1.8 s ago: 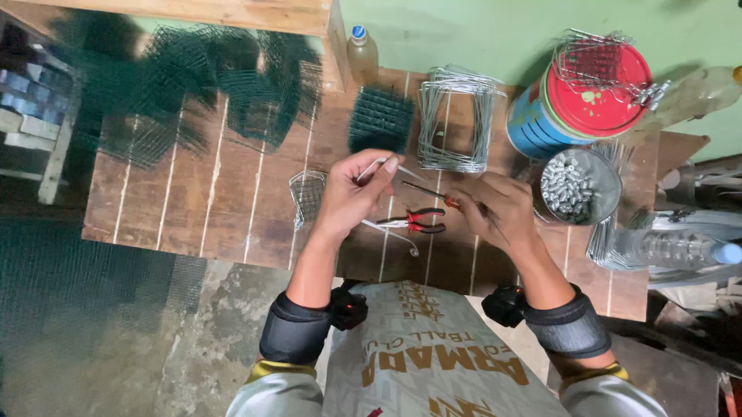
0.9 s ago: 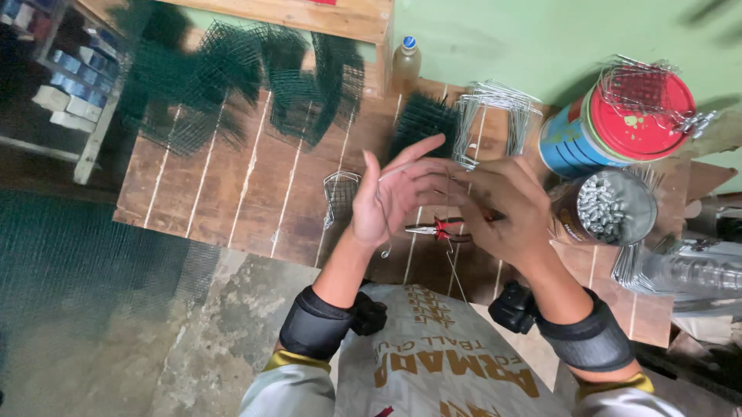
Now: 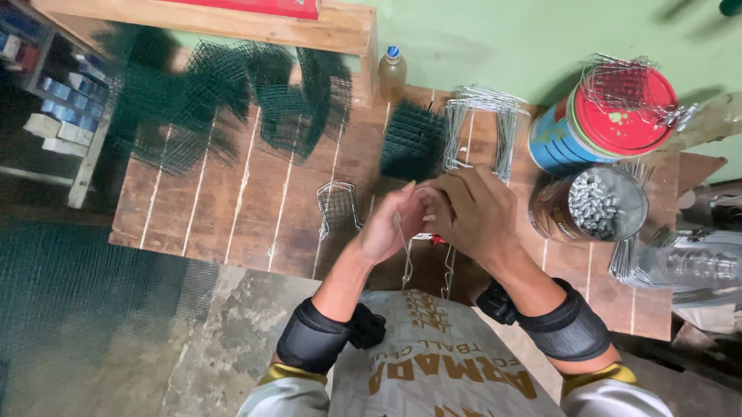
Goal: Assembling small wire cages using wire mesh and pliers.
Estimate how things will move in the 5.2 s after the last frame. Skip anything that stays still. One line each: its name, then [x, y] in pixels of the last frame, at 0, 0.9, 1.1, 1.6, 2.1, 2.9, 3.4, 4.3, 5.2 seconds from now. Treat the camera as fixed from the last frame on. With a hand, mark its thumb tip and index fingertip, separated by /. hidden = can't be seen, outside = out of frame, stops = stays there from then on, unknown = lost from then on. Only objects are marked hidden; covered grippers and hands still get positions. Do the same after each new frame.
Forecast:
bent silver wire frame: [422, 188] [435, 178] [438, 177] [435, 176] [431, 176] [467, 171] [456, 174] [446, 169] [451, 143]
left hand: [408, 181]/[452, 194] [422, 176]/[422, 177] [422, 179]/[425, 172] [418, 177]/[422, 171] [426, 176]/[421, 164] [441, 203]/[443, 181] [434, 178]/[435, 169] [422, 167]/[420, 168] [413, 181]/[416, 146]
right hand: [432, 190]/[432, 186] [453, 188]/[449, 191] [458, 183]/[450, 190] [454, 186]/[447, 192] [458, 189]/[451, 195] [501, 172]/[494, 182] [489, 179]/[462, 186] [465, 185]/[450, 200] [487, 170]/[468, 180]

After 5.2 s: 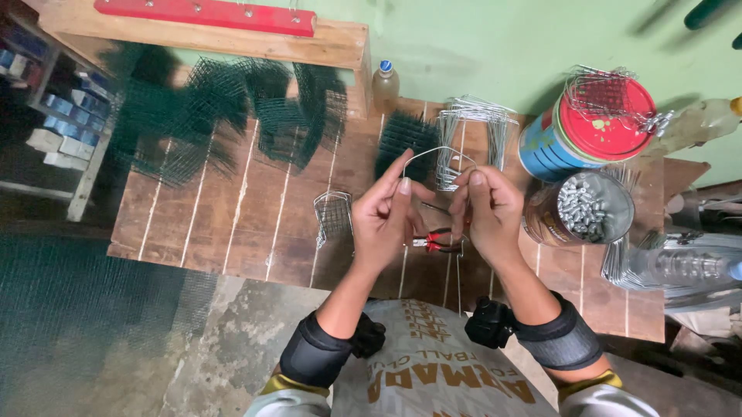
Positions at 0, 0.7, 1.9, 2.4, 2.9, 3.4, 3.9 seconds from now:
bent silver wire frame: [442, 148] [446, 149] [414, 194] [409, 196] [384, 176] [358, 182] [359, 187]
left hand: [405, 185]/[408, 152] [422, 185]/[424, 150] [408, 190]/[394, 207] [403, 195]/[392, 210] [355, 191]/[364, 190] [327, 186]/[357, 188] [336, 187]/[358, 197]
right hand: [477, 174]/[458, 184] [476, 171]/[459, 183] [421, 197]/[421, 211] [415, 200]/[417, 218] [423, 175]/[407, 193] [388, 181]/[375, 190] [382, 187]/[374, 193]

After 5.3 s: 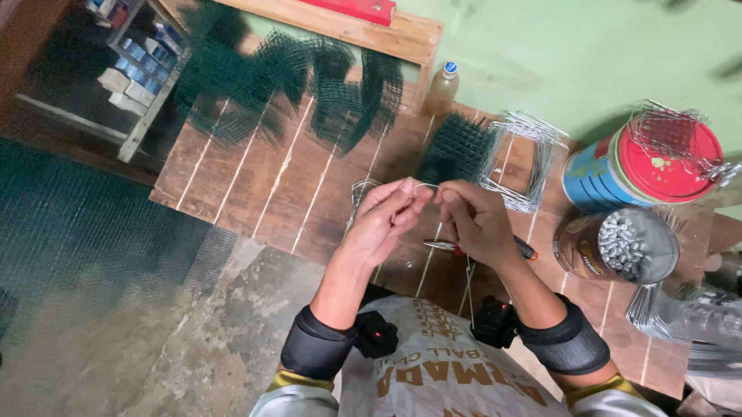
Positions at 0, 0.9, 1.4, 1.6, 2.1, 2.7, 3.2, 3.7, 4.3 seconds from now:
bent silver wire frame: [428, 185] [435, 162] [440, 163] [442, 161] [447, 158] [439, 150] [451, 124] [438, 109] [427, 128]
left hand: [405, 183]/[425, 193] [397, 174]/[425, 177] [404, 173]/[429, 179] [402, 173]/[422, 174] [414, 158]/[444, 167] [414, 137]/[423, 155] [404, 145]/[422, 131] [400, 148]/[404, 121] [394, 164]/[395, 138]
right hand: [448, 195]/[438, 200] [470, 185]/[451, 185] [473, 188]/[457, 188] [470, 194]/[456, 188] [470, 193]/[457, 180] [452, 186]/[443, 181] [464, 170]/[459, 159] [464, 185]/[453, 175] [457, 203]/[445, 194]

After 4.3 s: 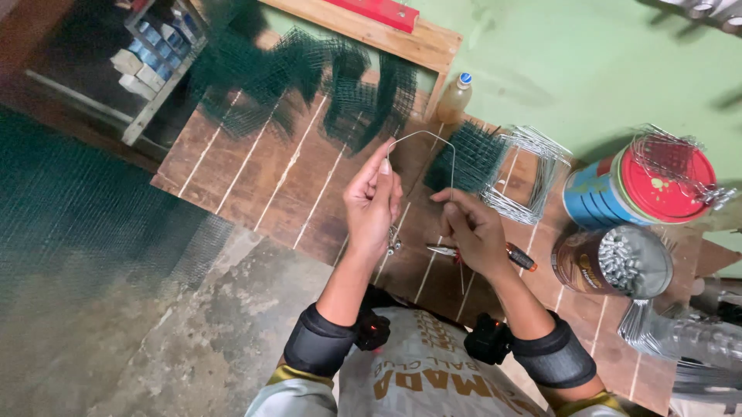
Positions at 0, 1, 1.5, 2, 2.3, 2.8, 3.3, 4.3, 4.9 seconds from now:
bent silver wire frame: [423, 133] [419, 152] [436, 139] [488, 128] [507, 136] [499, 140] [512, 140] [521, 150] [522, 153]
left hand: [389, 166]/[391, 141] [396, 151]/[395, 149] [416, 155]/[411, 131] [450, 179]/[453, 141] [466, 184]/[473, 145] [448, 168]/[466, 154] [459, 179]/[463, 122] [473, 165]/[490, 103] [462, 169]/[483, 111]
right hand: [448, 208]/[437, 199] [438, 220]/[429, 218] [452, 211]/[443, 209] [490, 204]/[480, 203] [501, 214]/[492, 208] [499, 223]/[496, 216] [504, 214]/[499, 210] [512, 219]/[510, 214] [513, 222]/[510, 218]

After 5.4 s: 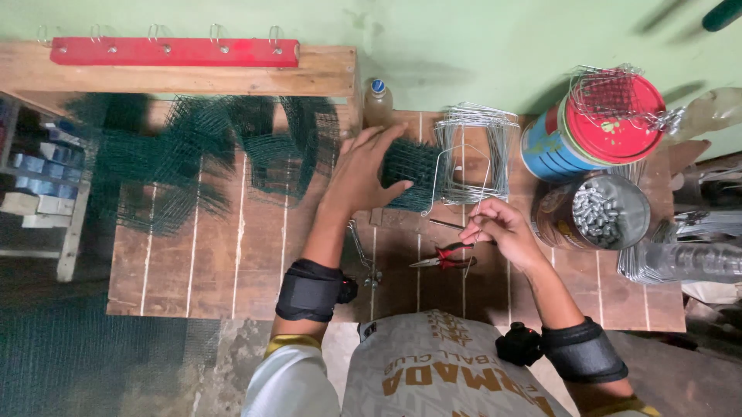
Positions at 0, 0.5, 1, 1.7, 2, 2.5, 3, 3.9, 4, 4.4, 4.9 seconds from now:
bent silver wire frame: [464, 145] [466, 147] [470, 148] [475, 149] [479, 152] [512, 156] [564, 150] [424, 164] [420, 159] [440, 149] [444, 155]
small green wire mesh piece: hidden hidden hidden [415, 177] [416, 177] [421, 186] [446, 196] [416, 202] [416, 202] [437, 197] [437, 202]
left hand: [408, 186]/[403, 125] [408, 186]/[404, 128] [412, 186]/[406, 136] [408, 195]/[403, 173] [408, 192]/[405, 168] [411, 185]/[407, 174] [432, 210]/[416, 190] [379, 199]/[378, 199] [378, 200]/[378, 200] [404, 197]/[399, 196] [398, 196]/[394, 205]
right hand: [478, 220]/[475, 215] [481, 220]/[477, 216] [485, 221]/[481, 217] [491, 224]/[486, 219] [491, 223]/[488, 220] [514, 221]/[508, 215] [511, 197]/[516, 185] [445, 211]/[452, 205] [450, 207]/[453, 200] [466, 193]/[467, 197] [465, 206]/[467, 197]

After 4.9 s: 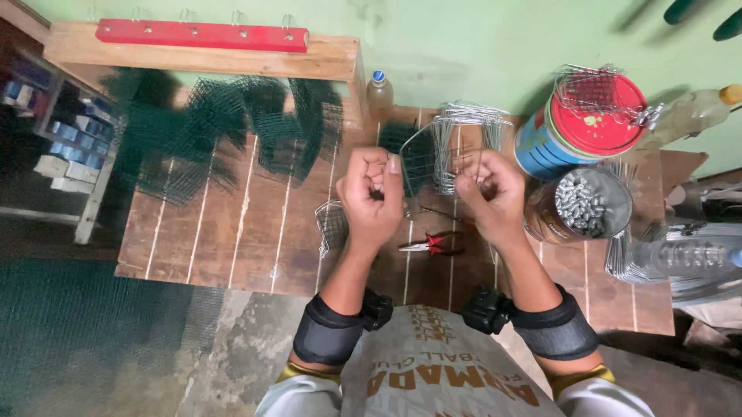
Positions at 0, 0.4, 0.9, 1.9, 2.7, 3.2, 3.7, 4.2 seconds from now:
bent silver wire frame: [438, 123] [447, 127] [459, 133] [477, 116] [492, 124] [484, 123] [476, 122] [479, 108]
small green wire mesh piece: [430, 169] [435, 169] [452, 165] [470, 160] [473, 180] [471, 178] [463, 156] [479, 149]
left hand: [394, 158]/[389, 166] [401, 146]/[394, 160] [414, 148]/[409, 157] [432, 148]/[432, 157] [443, 166]/[438, 177] [437, 165]/[433, 178] [413, 141]/[419, 139] [448, 161]/[440, 131]
right hand: [458, 176]/[461, 169] [459, 180]/[470, 188] [474, 180]/[478, 183] [496, 168]/[495, 164] [498, 173]/[502, 184] [497, 178]/[501, 177] [515, 182]/[513, 190] [506, 176]/[499, 175]

